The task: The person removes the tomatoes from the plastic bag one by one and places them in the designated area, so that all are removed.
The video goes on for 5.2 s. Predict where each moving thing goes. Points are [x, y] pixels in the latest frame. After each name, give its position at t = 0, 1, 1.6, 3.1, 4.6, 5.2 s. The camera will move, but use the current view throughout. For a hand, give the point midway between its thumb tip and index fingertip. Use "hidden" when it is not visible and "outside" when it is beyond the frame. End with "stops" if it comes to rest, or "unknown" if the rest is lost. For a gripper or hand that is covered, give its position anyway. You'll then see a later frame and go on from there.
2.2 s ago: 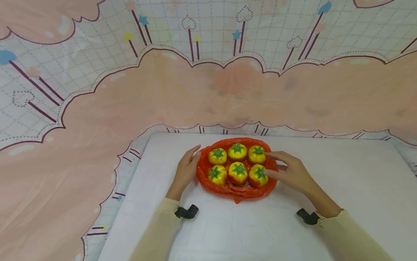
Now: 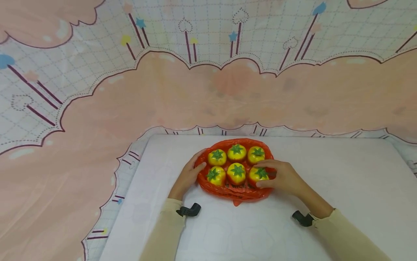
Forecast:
yellow-red tomato: [259, 176] [264, 171] [270, 167] [281, 158] [289, 153] [292, 153]
right hand: [250, 176] [256, 171] [262, 166] [273, 155] [282, 148] [284, 147]

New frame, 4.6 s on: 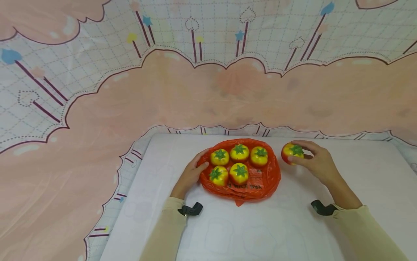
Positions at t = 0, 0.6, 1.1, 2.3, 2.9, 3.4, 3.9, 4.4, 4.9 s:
right hand: [285, 149] [288, 148] [289, 148] [287, 150] [287, 151] [287, 151] [290, 149] [294, 144] [292, 140]

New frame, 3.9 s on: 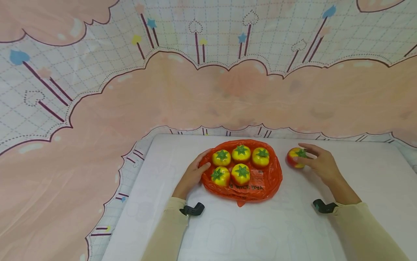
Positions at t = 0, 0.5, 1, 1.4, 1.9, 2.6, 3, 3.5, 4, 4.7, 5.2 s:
right hand: [291, 150] [295, 145] [294, 141] [285, 138] [274, 139] [262, 142] [258, 145] [256, 147] [254, 149] [253, 150] [253, 152]

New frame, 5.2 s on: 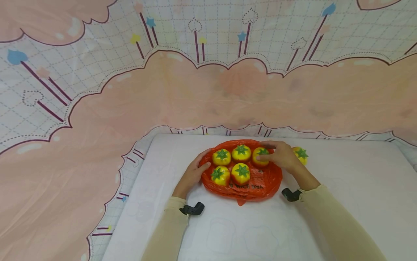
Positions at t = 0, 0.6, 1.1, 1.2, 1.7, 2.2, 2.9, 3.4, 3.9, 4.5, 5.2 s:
yellow-red tomato: [261, 157] [261, 157] [261, 157] [261, 157] [262, 156] [263, 156] [267, 155] [272, 154] [283, 154] [294, 153] [307, 151]
right hand: [253, 151] [254, 153] [254, 153] [254, 153] [255, 152] [256, 151] [259, 151] [264, 150] [275, 149] [288, 146] [301, 144]

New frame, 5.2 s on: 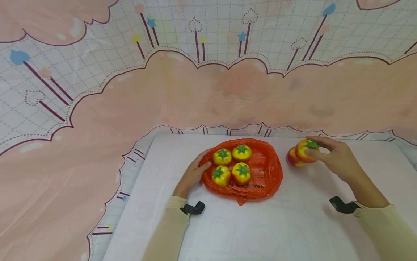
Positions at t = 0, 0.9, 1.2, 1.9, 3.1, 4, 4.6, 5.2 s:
yellow-red tomato: [307, 151] [319, 152] [321, 154] [320, 155] [318, 159] stops
right hand: [301, 143] [313, 143] [316, 144] [316, 148] [313, 151] [313, 152] [314, 150] [320, 150]

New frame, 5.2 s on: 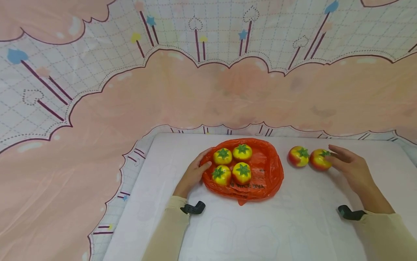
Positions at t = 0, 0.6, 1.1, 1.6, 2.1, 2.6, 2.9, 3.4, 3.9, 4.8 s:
right hand: [321, 150] [322, 145] [315, 142] [307, 138] [296, 136] [284, 137] [279, 138] [268, 139] [258, 140] [244, 143]

